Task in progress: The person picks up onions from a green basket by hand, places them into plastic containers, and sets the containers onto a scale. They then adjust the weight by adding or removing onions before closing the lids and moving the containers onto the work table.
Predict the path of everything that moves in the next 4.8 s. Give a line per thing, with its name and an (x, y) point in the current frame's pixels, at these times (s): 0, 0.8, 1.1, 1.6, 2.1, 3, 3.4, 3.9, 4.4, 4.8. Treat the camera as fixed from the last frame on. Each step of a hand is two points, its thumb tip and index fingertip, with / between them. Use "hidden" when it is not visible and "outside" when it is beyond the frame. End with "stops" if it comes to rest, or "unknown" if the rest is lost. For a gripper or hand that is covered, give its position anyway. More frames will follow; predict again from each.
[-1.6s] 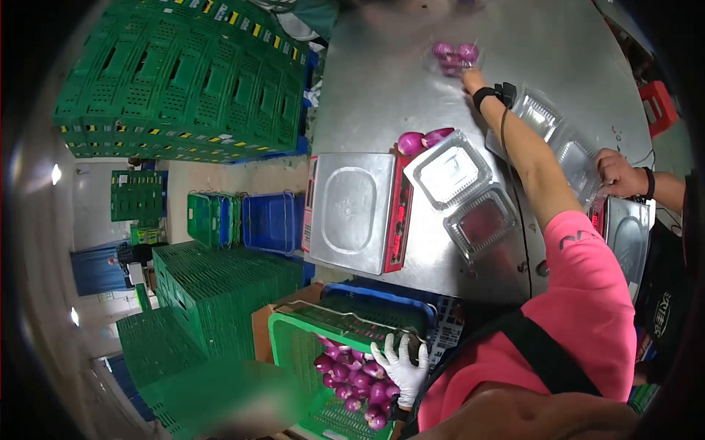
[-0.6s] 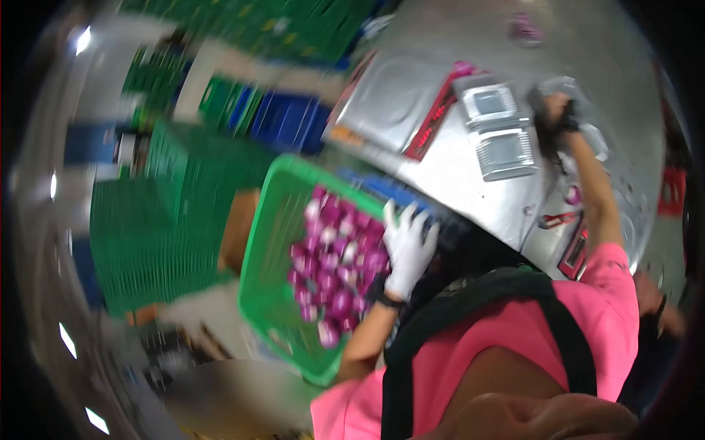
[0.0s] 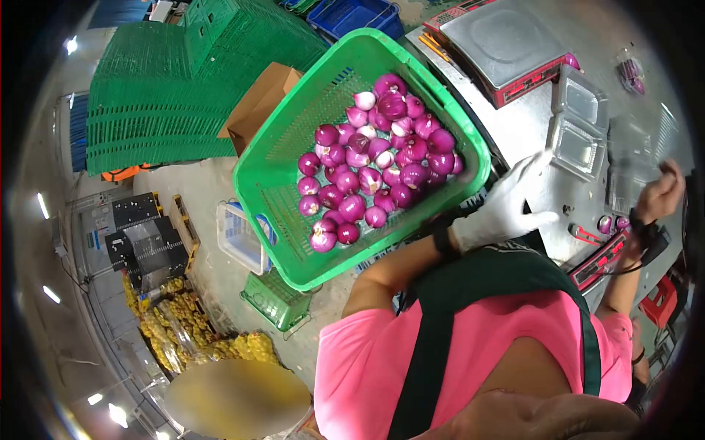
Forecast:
clear plastic clamshell container: (650, 143) (509, 157) (490, 151) (510, 162) (509, 167) (505, 157) (480, 153) (486, 161) (472, 156) (469, 162)
peeled red onion: hidden hidden hidden hidden (408, 148) (418, 134) (492, 183) (498, 205) (496, 204) (491, 201)
peeled red onion: hidden hidden hidden hidden (412, 176) (410, 165) (430, 176) (459, 195) (453, 197) (445, 200)
peeled red onion: hidden hidden hidden hidden hidden hidden hidden hidden (380, 145) (467, 165)
left hand: (550, 216)/(548, 159) (368, 193)/(376, 181) (300, 155)/(300, 154) (356, 155)/(347, 143) (417, 154)/(395, 130) (415, 139)/(403, 120) (486, 208)/(481, 162) (424, 164)/(422, 150) (393, 164)/(365, 128) (456, 203)/(436, 148)
right hand: (668, 173)/(669, 159) (534, 174)/(528, 161) (524, 175)/(516, 160) (540, 179)/(531, 174) (535, 185)/(533, 174) (542, 177)/(540, 164) (523, 169)/(513, 157) (525, 172)/(513, 163) (521, 167)/(508, 162) (510, 157)/(495, 152)

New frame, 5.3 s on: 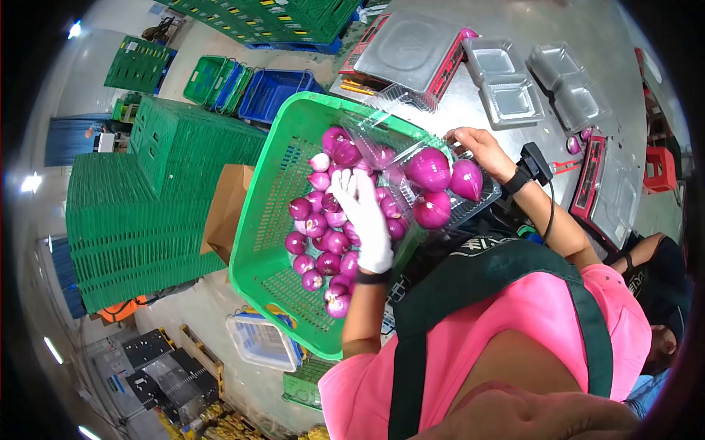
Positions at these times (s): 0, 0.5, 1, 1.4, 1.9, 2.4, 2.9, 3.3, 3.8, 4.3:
clear plastic clamshell container: (424, 165) (420, 170) (423, 173) (437, 144) (415, 47) (410, 39) (410, 40) (475, 29) (522, 14) (533, 18)
peeled red onion: (466, 179) (440, 170) (448, 170) (464, 142) (431, 52) (425, 45) (425, 46) (497, 25) (537, 15) hidden
peeled red onion: (432, 209) (412, 198) (414, 198) (431, 168) (403, 57) (396, 42) (398, 42) (475, 30) (520, 5) hidden
peeled red onion: (427, 169) (402, 158) (408, 160) (425, 129) (415, 38) (412, 26) (414, 27) (480, 16) hidden hidden
left hand: (365, 182)/(349, 169) (410, 199)/(411, 184) (396, 222)/(404, 225) (411, 190)/(416, 195) (440, 174)/(432, 164) (451, 178)/(441, 164) (453, 179)/(445, 168) (455, 178)/(437, 162) (465, 153)/(427, 135) (470, 157)/(434, 129)
right hand: (457, 133)/(446, 140) (479, 146)/(461, 145) (480, 177)/(479, 192) (490, 152)/(487, 166) (439, 58)/(436, 63) (464, 80)/(462, 87) (426, 57)/(424, 64) (507, 18)/(507, 24) (522, 8)/(521, 8) (582, 116)/(582, 115)

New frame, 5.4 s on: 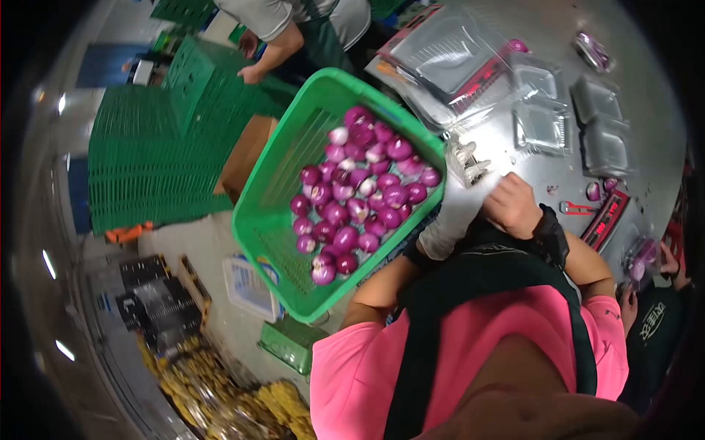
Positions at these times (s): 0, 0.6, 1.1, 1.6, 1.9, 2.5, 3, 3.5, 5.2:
clear plastic clamshell container: (454, 77) (454, 157) (448, 153) (417, 148) (442, 151) (446, 168) (449, 173) (434, 171) (444, 208)
peeled red onion: hidden hidden (328, 182) (338, 196) (445, 157) (443, 183) (443, 192) (423, 193) (448, 223)
peeled red onion: hidden hidden hidden hidden (374, 215) (277, 225) (298, 208) (321, 190) (414, 202)
left hand: (489, 175)/(460, 136) (294, 198)/(292, 189) (354, 177)/(346, 165) (379, 199)/(361, 169) (389, 229)/(395, 210) (287, 207)/(297, 209) (344, 164)/(338, 155) (337, 176)/(330, 153) (407, 209)/(415, 186)
right hand: (488, 211)/(486, 201) (501, 175)/(497, 159) (497, 167)/(494, 142) (464, 156)/(462, 142) (493, 172)/(491, 155) (495, 188)/(494, 168) (491, 201)/(492, 180) (486, 201)/(486, 178) (497, 183)/(482, 170)

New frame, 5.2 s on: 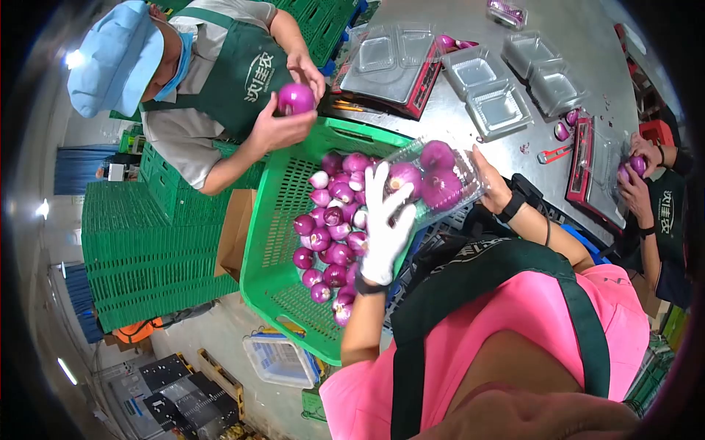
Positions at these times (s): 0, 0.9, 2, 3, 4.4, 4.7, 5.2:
clear plastic clamshell container: (432, 176) (474, 137) (492, 22) (486, 18) stops
clear plastic clamshell container: hidden hidden hidden (549, 71) (410, 199) (403, 200) (409, 207)
peeled red onion: (441, 188) (512, 118) (495, 14) outside hidden hidden hidden
peeled red onion: (404, 180) (483, 130) (487, 5) outside hidden hidden hidden
left hand: (401, 198)/(400, 177) (442, 182)/(456, 181) (460, 112)/(468, 115) (473, 103)/(479, 110) (339, 260)/(336, 242) (351, 281)/(344, 269) (358, 273)/(350, 262)
right hand: (470, 151)/(453, 149) (529, 134)/(529, 148) (494, 30)/(488, 28) (567, 110)/(565, 106) (440, 196)/(436, 182) (440, 201)/(433, 190) (447, 215)/(443, 203)

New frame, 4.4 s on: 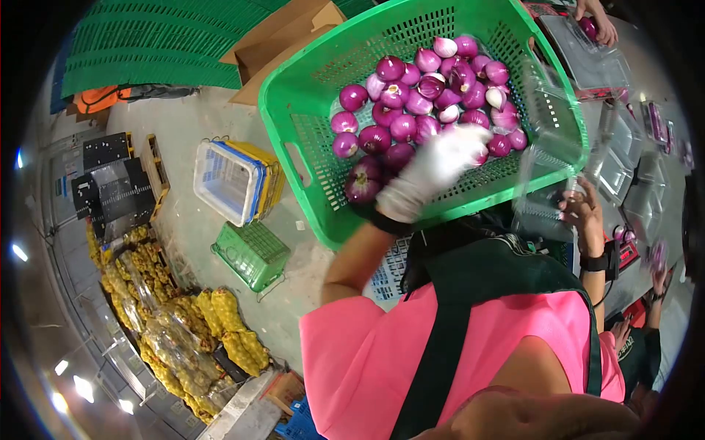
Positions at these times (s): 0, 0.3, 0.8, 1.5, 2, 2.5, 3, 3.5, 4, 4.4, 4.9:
clear plastic clamshell container: (549, 165) (540, 158) (538, 168) (548, 167) (553, 172) (546, 160) (549, 153) (566, 165) (585, 181) (576, 214) (571, 213)
peeled red onion: hidden hidden hidden (353, 93) (356, 94) (547, 174) (534, 169) (569, 200) (549, 214) (563, 210) (561, 206)
peeled red onion: hidden hidden hidden hidden hidden hidden hidden (571, 168) (567, 206) (577, 207) (570, 201)
left hand: (472, 155)/(481, 135) (400, 164)/(402, 147) (408, 161)/(409, 144) (364, 101)/(350, 82) (369, 102)/(342, 84) (533, 200)/(548, 142) (476, 96)/(478, 65) (563, 224)/(595, 192) (547, 108)/(549, 95) (528, 229)/(539, 192) (492, 216)/(491, 217)
right hand: (579, 199)/(577, 180) (573, 199)/(569, 182) (566, 213)/(564, 197) (572, 223)/(574, 205) (575, 225)/(576, 208) (571, 214)/(570, 194) (569, 210)/(568, 191) (565, 213)/(569, 185) (568, 225)/(570, 191) (581, 220)/(572, 208) (565, 245)/(552, 252)

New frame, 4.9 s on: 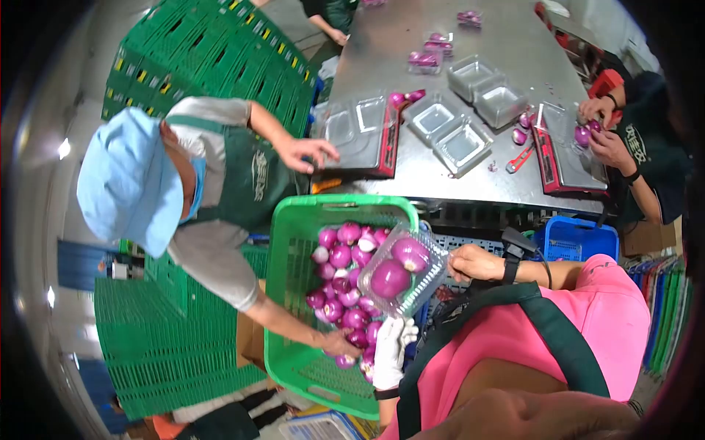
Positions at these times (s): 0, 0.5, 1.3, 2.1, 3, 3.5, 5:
clear plastic clamshell container: (401, 269) (494, 50) (488, 34) stops
clear plastic clamshell container: hidden hidden hidden (498, 103) (408, 254) (412, 244) (417, 255)
peeled red onion: (390, 278) (487, 51) (483, 33) hidden hidden hidden hidden
peeled red onion: (410, 254) (505, 51) (495, 36) hidden hidden hidden hidden
peeled red onion: hidden hidden hidden (350, 351) (350, 351) (350, 351) (338, 333)
left hand: (400, 318)/(403, 318) (466, 154)/(466, 153) (464, 143)/(462, 142) (462, 157)/(463, 153) (358, 350)/(361, 354) (295, 363)/(302, 358) (332, 326)/(328, 329)
right hand: (451, 262)/(455, 275) (522, 60)/(517, 69) (493, 53)/(490, 51) (471, 95)/(462, 103) (427, 236)/(422, 234) (431, 233)/(426, 234) (447, 244)/(439, 235)

